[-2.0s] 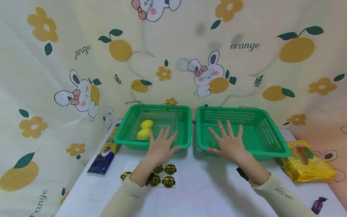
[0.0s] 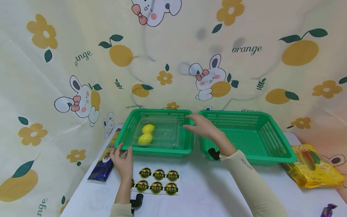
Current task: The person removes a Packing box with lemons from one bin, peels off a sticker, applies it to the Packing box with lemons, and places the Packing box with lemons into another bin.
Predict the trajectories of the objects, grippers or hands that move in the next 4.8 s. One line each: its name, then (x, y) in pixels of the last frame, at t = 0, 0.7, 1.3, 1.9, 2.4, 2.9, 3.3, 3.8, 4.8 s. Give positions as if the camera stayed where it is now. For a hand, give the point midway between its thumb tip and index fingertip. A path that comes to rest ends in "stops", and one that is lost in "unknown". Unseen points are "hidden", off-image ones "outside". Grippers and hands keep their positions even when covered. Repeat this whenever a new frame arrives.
clear plastic box with lemons: (157, 132) (157, 132) (157, 132) (157, 132) (156, 133) (155, 133) (155, 132) (157, 123) (199, 157)
right hand: (187, 123) (177, 115) (176, 113) (175, 116) (174, 122) (173, 124) (174, 121) (179, 112) (223, 136)

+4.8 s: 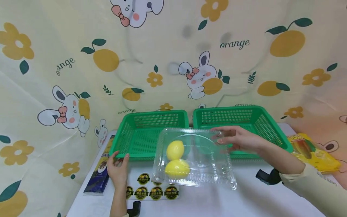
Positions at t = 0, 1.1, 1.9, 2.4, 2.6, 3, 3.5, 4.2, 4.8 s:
clear plastic box with lemons: (194, 158) (220, 191) (218, 188) (216, 187) stops
round black and gold sticker: (144, 178) (144, 178) (144, 178) (144, 178) (144, 178) (144, 178) (144, 178) (148, 177) (140, 172)
left hand: (126, 152) (126, 153) (126, 152) (125, 152) (119, 156) (122, 169) (123, 172) (132, 174) (122, 170)
right hand: (217, 135) (238, 165) (235, 165) (237, 162) (237, 162) (241, 162) (247, 160) (247, 159) (238, 156)

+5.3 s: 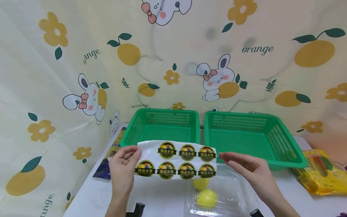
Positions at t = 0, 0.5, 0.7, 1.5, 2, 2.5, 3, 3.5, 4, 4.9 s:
white sheet of round stickers: (176, 160) (205, 156) (208, 153) (211, 156) (209, 159) (209, 163) (181, 162) (146, 172) (154, 175) (157, 177)
round black and gold sticker: (167, 150) (200, 147) (205, 145) (211, 144) (214, 145) (218, 152) (220, 152) (234, 157) (237, 159) (232, 166)
left hand: (142, 149) (178, 146) (186, 147) (196, 152) (198, 153) (191, 154) (153, 151) (127, 157) (133, 160) (199, 164)
right hand: (229, 157) (211, 152) (209, 153) (213, 152) (215, 152) (223, 149) (231, 149) (244, 155) (248, 157) (243, 163)

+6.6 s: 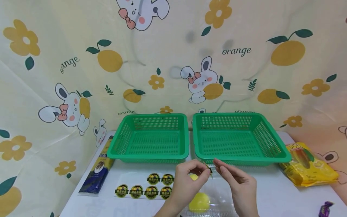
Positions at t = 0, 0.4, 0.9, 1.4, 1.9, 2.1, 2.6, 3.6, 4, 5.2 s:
round black and gold sticker: (210, 171) (212, 171) (215, 172) (215, 173) (216, 174) (217, 175) (217, 179) (212, 185) stops
left hand: (213, 171) (214, 176) (213, 177) (212, 177) (214, 178) (213, 177) (211, 182) (207, 188) stops
right hand: (223, 164) (218, 164) (223, 167) (226, 171) (226, 171) (228, 172) (228, 177) (222, 183) (220, 185) (220, 186)

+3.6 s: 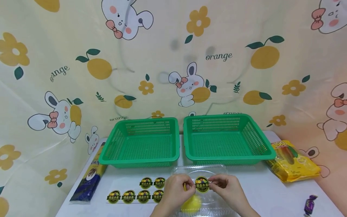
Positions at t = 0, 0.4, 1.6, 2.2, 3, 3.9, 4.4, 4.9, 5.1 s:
right hand: (211, 182) (209, 184) (209, 185) (210, 184) (202, 186) (206, 199) (208, 198) (211, 197) (212, 197)

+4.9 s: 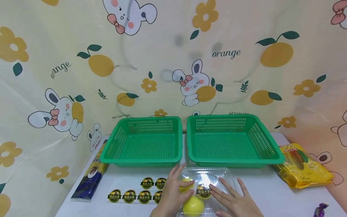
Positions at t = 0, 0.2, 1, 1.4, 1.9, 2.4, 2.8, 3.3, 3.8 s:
clear plastic box with lemons: (206, 195) (206, 195) (207, 192) (207, 192) (207, 192) (206, 192) (217, 158) (234, 135) (235, 137)
round black and gold sticker: (203, 192) (203, 192) (205, 191) (205, 192) (205, 193) (203, 192) (214, 152) (231, 129) (233, 133)
left hand: (198, 186) (196, 185) (182, 177) (182, 180) (181, 184) (179, 181) (189, 145) (211, 126) (214, 130)
right hand: (214, 201) (216, 202) (255, 168) (279, 158) stops

